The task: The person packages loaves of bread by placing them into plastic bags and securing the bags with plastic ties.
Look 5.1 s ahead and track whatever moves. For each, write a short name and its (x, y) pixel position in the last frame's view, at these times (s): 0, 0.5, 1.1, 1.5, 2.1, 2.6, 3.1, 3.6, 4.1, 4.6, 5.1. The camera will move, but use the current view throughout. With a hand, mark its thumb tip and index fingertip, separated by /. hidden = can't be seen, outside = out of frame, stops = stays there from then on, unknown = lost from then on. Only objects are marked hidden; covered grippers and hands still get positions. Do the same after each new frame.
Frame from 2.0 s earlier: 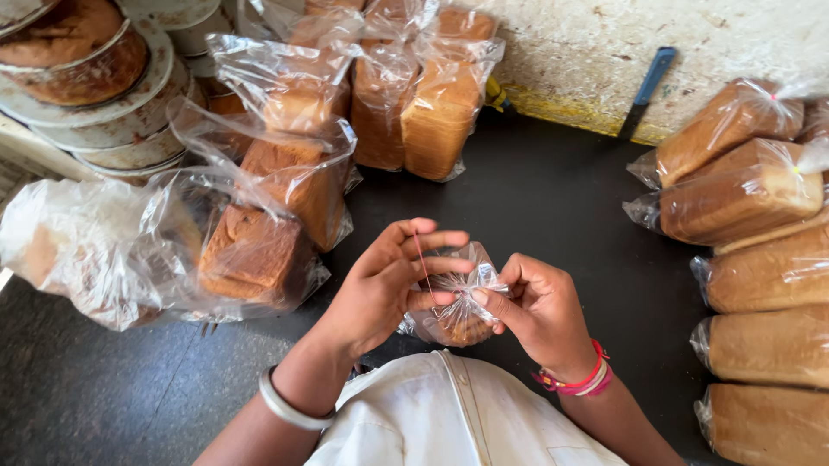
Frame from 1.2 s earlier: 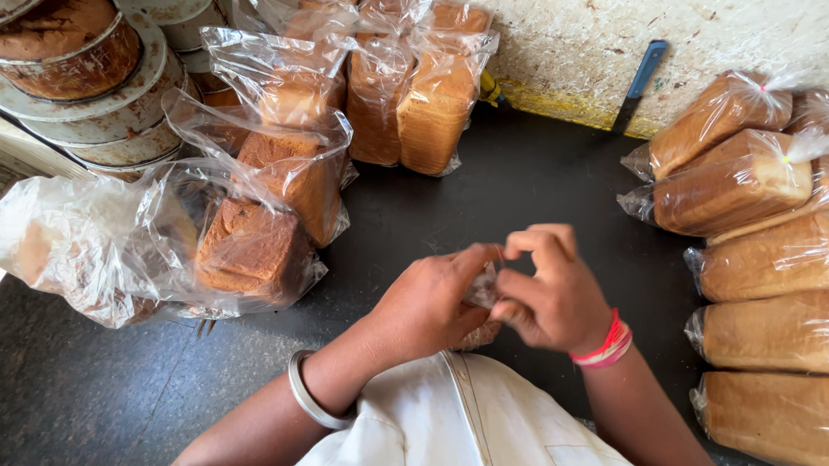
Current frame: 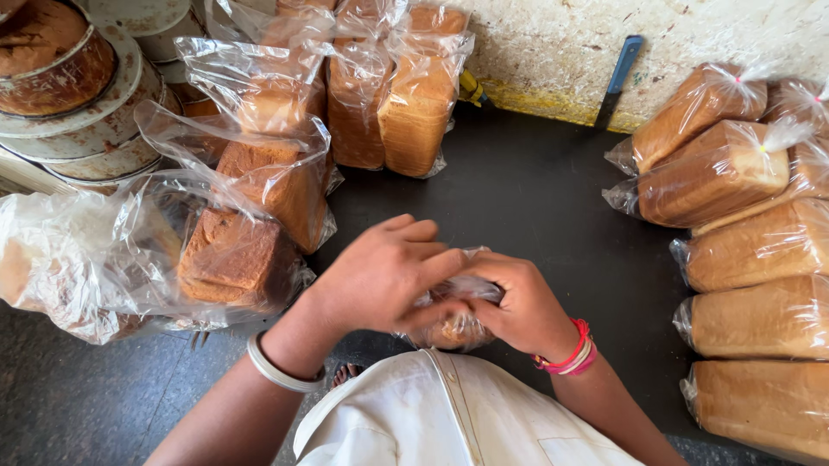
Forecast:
dark brown bread loaf in clear bag: (456, 317) (448, 301) (468, 308) (483, 305) (465, 290) (682, 278) (714, 237) (696, 247) (708, 230) (717, 236) (725, 232)
pink rubber band: (474, 286) (454, 282) (483, 282) (478, 277) (473, 271) (733, 287) (762, 218) (745, 226) (751, 203) (771, 211) (778, 207)
left hand: (465, 315)/(456, 271) (385, 222)/(420, 280) (462, 309)/(483, 239) (470, 293)/(475, 277) (469, 343)/(437, 261) (509, 285)/(493, 230) (489, 272)/(468, 227) (475, 261)/(458, 231) (468, 261)/(458, 243) stops
right hand: (468, 302)/(455, 280) (478, 287)/(477, 278) (507, 278)/(511, 257) (512, 275)/(511, 254) (464, 366)/(477, 300) (627, 292)/(707, 304) (655, 252)/(726, 289) (623, 264)/(657, 279) (633, 240)/(648, 223) (634, 229)/(614, 225) (649, 237)/(631, 236)

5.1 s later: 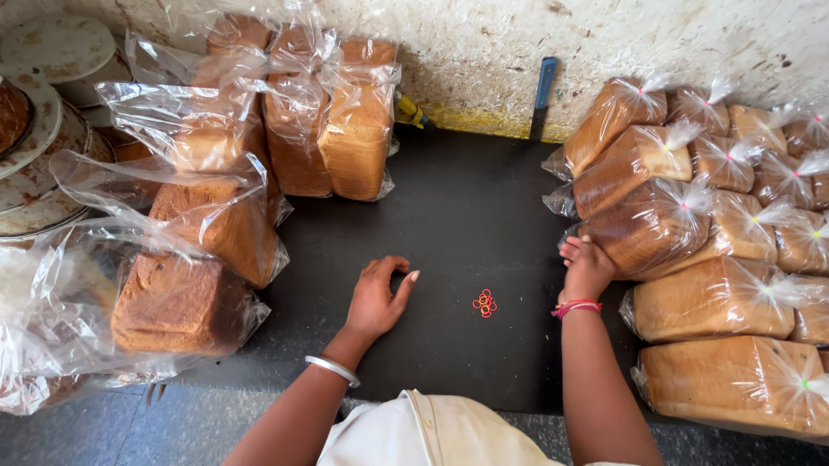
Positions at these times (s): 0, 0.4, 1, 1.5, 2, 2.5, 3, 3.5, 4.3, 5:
pink rubber band: (486, 294) (487, 294) (487, 290) (423, 303) (416, 309) (412, 309) (420, 347) (435, 324) (453, 295) (397, 184)
left hand: (414, 275)/(405, 265) (416, 276)/(406, 265) (416, 280)/(406, 267) (412, 299)/(407, 283) (412, 312)/(409, 281) (409, 297)/(399, 277) (425, 317)/(414, 284) (432, 316)/(423, 311) (387, 291)/(381, 289) (395, 300)/(382, 285)
right hand: (585, 239)/(570, 239) (494, 291)/(492, 286) (490, 289)/(492, 285) (426, 307)/(428, 299) (423, 309)/(419, 304) (416, 336)/(415, 333) (420, 355)/(414, 367) (489, 316)/(511, 278) (442, 287)/(450, 272) (384, 179)/(396, 125)

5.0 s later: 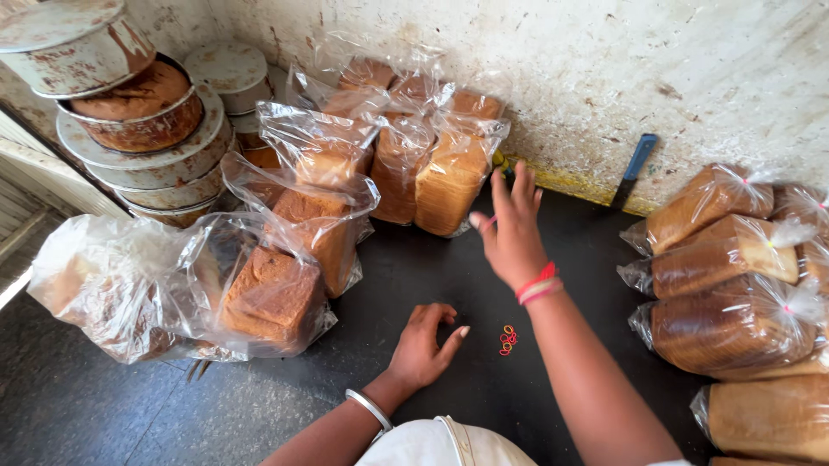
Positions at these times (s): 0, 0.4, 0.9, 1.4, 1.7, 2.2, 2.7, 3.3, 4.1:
golden bread loaf in clear bag: (449, 181) (445, 183) (438, 223) (446, 315) (444, 340) (446, 334) (446, 336) (445, 331) (446, 345)
pink rubber band: (490, 223) (488, 176) (505, 248) (551, 325) (600, 344) (520, 346) (555, 355) (569, 337) (489, 306)
left hand: (463, 331)/(451, 314) (459, 331)/(447, 313) (448, 341)/(434, 321) (406, 311)/(404, 278) (422, 318)/(412, 278) (441, 323)/(440, 289) (422, 344)/(421, 270) (427, 301)/(433, 288) (456, 315)/(445, 300)
right hand: (474, 215)/(498, 169) (484, 167)/(486, 164) (503, 231)/(497, 232) (541, 312)/(534, 304) (578, 331)/(588, 320) (496, 337)/(490, 291) (532, 347)/(552, 274) (542, 333)/(549, 265) (469, 319)/(460, 298)

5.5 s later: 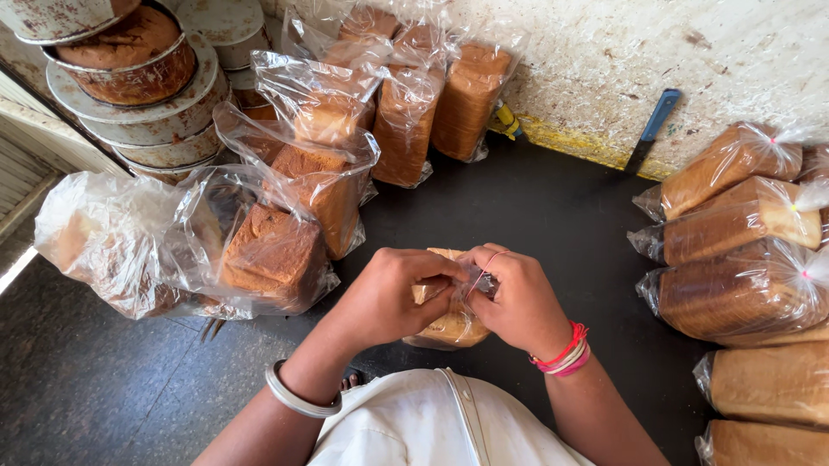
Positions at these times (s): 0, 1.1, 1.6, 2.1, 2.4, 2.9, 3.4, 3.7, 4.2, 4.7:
golden bread loaf in clear bag: (449, 308) (451, 315) (448, 324) (466, 306) (452, 307) (455, 321) (451, 309) (463, 311) (476, 314) (470, 317)
pink rubber band: (486, 263) (490, 265) (476, 290) (487, 285) (433, 285) (470, 272) (476, 304) (504, 283) (494, 293) (482, 303)
left hand: (448, 298)/(461, 277) (433, 286)/(444, 268) (483, 292)/(487, 256) (402, 368)/(372, 342) (372, 247)/(413, 252) (462, 319)/(473, 239) (461, 290)/(468, 273) (460, 288)/(468, 271) (479, 322)/(479, 279) (449, 284)/(442, 317)
right hand: (466, 288)/(459, 268) (472, 295)/(460, 289) (455, 305)/(446, 297) (501, 290)/(498, 288) (477, 302)/(482, 299) (482, 296)/(489, 250) (511, 353)/(530, 348) (519, 290)/(500, 267) (483, 309)/(469, 284) (495, 296)/(495, 293)

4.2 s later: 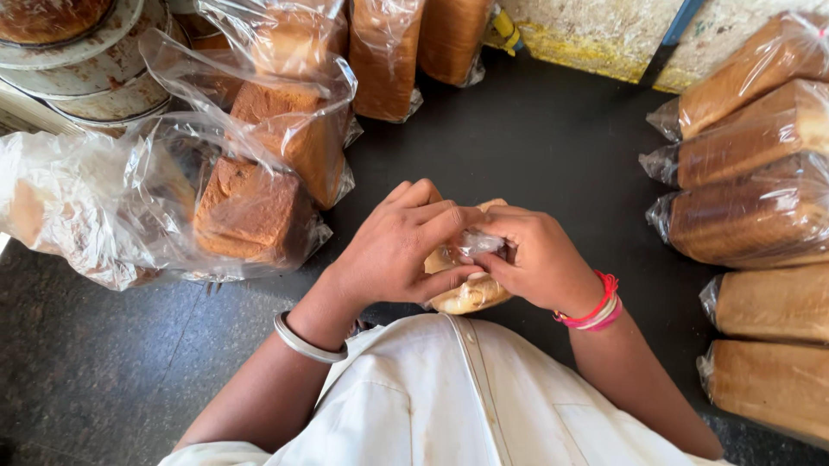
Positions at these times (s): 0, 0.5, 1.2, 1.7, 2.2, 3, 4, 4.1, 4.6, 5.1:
golden bread loaf in clear bag: (471, 269) (464, 300) (474, 320) (455, 320) (443, 309) (493, 273) (814, 295) (777, 310) stops
pink rubber band: (486, 250) (477, 283) (488, 299) (477, 320) (489, 298) (504, 270) outside outside stops
left hand: (476, 277)/(473, 230) (439, 239)/(435, 274) (441, 240)/(475, 222) (468, 277)/(476, 222) (471, 262)/(475, 244) (472, 322)/(423, 200) (435, 244)/(411, 203) (415, 241)/(393, 207) (423, 249)/(403, 220) (410, 241)/(391, 220)
right hand: (480, 259)/(463, 233) (492, 244)/(493, 241) (487, 262)/(497, 257) (495, 263)/(501, 226) (486, 257)/(515, 213) (471, 311)/(484, 258) (668, 316)/(726, 345) (652, 319)/(686, 329) (477, 177)/(480, 177) outside

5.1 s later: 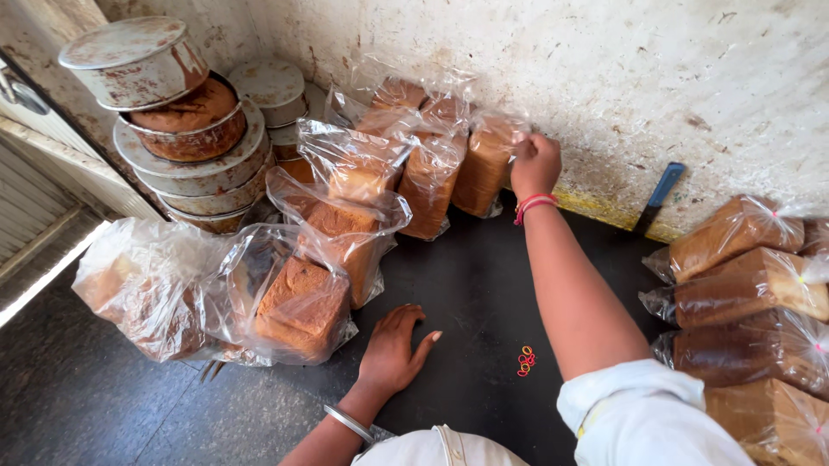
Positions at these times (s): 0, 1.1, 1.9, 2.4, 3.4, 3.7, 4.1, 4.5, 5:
brown bread loaf in clear bag: (487, 164) (473, 365) (491, 372) (479, 359) (475, 362) (490, 364) (490, 364) (484, 355) (486, 349)
pink rubber band: hidden hidden hidden hidden (586, 360) (598, 365) (573, 380) (561, 381) (605, 439)
left hand: (435, 337)/(419, 316) (447, 366)/(444, 310) (411, 352)/(407, 337) (386, 292)/(391, 290) (372, 337)/(379, 363) (548, 402)/(542, 367) (565, 396)/(541, 347) (551, 382)/(526, 367) (555, 432)/(541, 396)
right hand: (520, 139)/(523, 142) (565, 369)/(543, 374) (595, 380)/(592, 368) (595, 350)/(592, 344) (580, 359)/(573, 356) (605, 376)/(599, 366) (578, 386)/(570, 376) (571, 405)/(555, 396) outside/(591, 424)

